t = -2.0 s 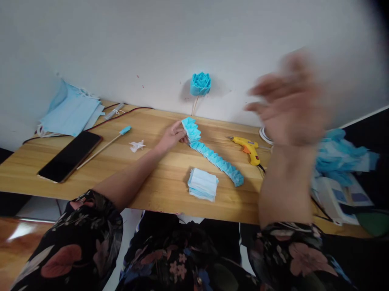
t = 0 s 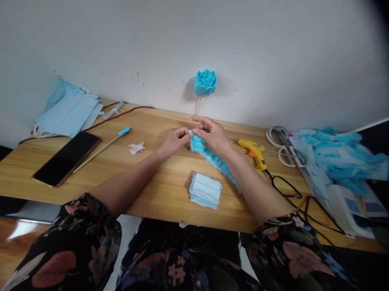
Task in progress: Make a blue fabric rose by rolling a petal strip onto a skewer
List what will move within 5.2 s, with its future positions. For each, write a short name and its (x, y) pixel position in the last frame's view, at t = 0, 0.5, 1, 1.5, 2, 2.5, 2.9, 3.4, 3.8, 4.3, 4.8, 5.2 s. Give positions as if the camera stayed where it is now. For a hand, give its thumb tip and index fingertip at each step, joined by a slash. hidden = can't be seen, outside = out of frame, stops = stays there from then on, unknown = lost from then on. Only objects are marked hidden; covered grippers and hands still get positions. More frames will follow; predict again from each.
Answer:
blue fabric petal strip: (213, 159) (212, 158) (212, 158) (212, 159) (213, 159) (212, 158) (211, 158) (211, 158) (209, 155) (206, 153) stops
left hand: (197, 133)/(189, 140) (191, 125)/(183, 135) (192, 126)/(186, 135) (195, 133)/(189, 137) (196, 134)/(190, 137) (195, 133)/(189, 135) (192, 130)/(185, 133) (191, 128)/(184, 133) (189, 123)/(184, 132) (191, 125)/(182, 135) (194, 130)/(187, 137) (191, 124)/(184, 134)
right hand: (191, 131)/(190, 120) (199, 120)/(197, 112) (197, 127)/(195, 115) (197, 124)/(196, 114) (194, 130)/(192, 118) (192, 134)/(189, 119) (195, 128)/(192, 115) (199, 122)/(196, 116) (195, 125)/(194, 117) (195, 125)/(193, 118) (195, 126)/(194, 119) (193, 130)/(192, 118)

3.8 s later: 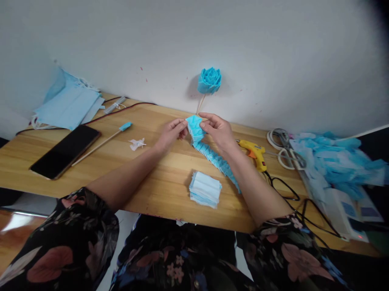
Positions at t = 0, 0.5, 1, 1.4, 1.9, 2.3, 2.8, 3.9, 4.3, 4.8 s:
blue fabric petal strip: (210, 154) (207, 151) (208, 153) (205, 151) (205, 150) (202, 147) (201, 148) (199, 145) stops
left hand: (191, 121)/(186, 130) (193, 123)/(183, 132) (196, 129)/(188, 135) (193, 122)/(185, 132) (195, 131)/(189, 133) (194, 124)/(185, 133) (194, 129)/(186, 134) (194, 128)/(185, 134) (191, 123)/(184, 131) (195, 129)/(188, 135)

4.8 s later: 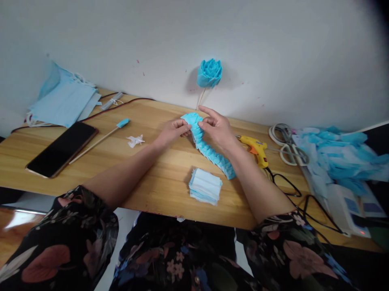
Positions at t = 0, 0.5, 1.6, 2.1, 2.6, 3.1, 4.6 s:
blue fabric petal strip: (199, 139) (198, 136) (196, 130) (196, 131) (196, 127) (196, 126) (194, 124)
left hand: (195, 125)/(187, 131) (191, 119)/(187, 129) (191, 119)/(185, 128) (196, 126)/(188, 131) (192, 118)/(187, 129) (194, 125)/(188, 132) (190, 121)/(185, 128)

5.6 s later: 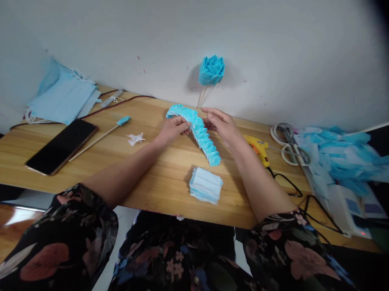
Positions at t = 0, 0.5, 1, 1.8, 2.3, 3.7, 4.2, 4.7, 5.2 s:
blue fabric petal strip: (196, 123) (195, 122) (194, 120) (191, 118) (188, 113) (184, 111) (183, 109) (180, 108) (179, 109)
left hand: (193, 123)/(188, 128) (195, 122)/(187, 128) (190, 118)/(184, 124) (196, 126)/(189, 130) (191, 114)/(187, 127) (196, 125)/(189, 129) (193, 125)/(189, 128) (193, 117)/(188, 126) (192, 124)/(188, 128)
right hand: (204, 114)/(200, 110) (199, 124)/(197, 111) (203, 119)/(198, 111) (197, 125)/(195, 113) (199, 124)/(196, 114) (198, 121)/(196, 114) (196, 123)/(195, 114) (198, 124)/(196, 113) (201, 118)/(198, 113)

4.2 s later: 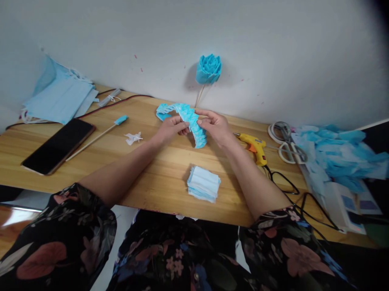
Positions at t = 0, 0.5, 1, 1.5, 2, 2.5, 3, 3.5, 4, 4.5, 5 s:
blue fabric petal strip: (181, 108) (178, 107) (177, 108) (175, 114) (174, 114) (172, 113) (173, 114) (172, 112) (172, 112) (171, 111) (194, 98)
left hand: (191, 123)/(187, 127) (191, 116)/(186, 125) (190, 123)/(186, 127) (194, 119)/(186, 128) (192, 122)/(184, 126) (192, 113)/(186, 127) (193, 123)/(185, 128) (191, 118)/(184, 126) (192, 123)/(185, 127) (192, 120)/(184, 126) (194, 129)/(197, 126)
right hand: (194, 121)/(193, 113) (195, 123)/(193, 112) (198, 116)/(195, 111) (196, 120)/(195, 111) (197, 118)/(195, 110) (195, 121)/(194, 111) (196, 123)/(193, 112) (194, 125)/(191, 112) (197, 121)/(193, 112) (197, 118)/(193, 117) (236, 92)/(228, 90)

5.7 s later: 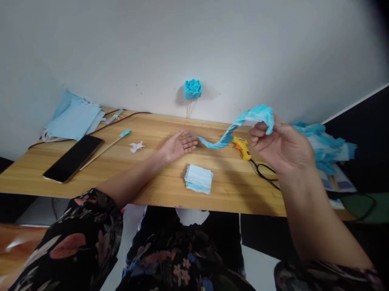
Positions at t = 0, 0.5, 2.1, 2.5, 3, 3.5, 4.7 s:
blue fabric petal strip: (232, 129) (227, 84) hidden (174, 125) stops
left hand: (185, 130)/(189, 134) (189, 125)/(209, 140) unknown
right hand: (266, 120)/(259, 119) (262, 63)/(262, 59) (211, 132)/(204, 141) (231, 119)/(212, 128) (227, 126)/(206, 134) (212, 141)/(196, 143) (198, 177)/(202, 174)

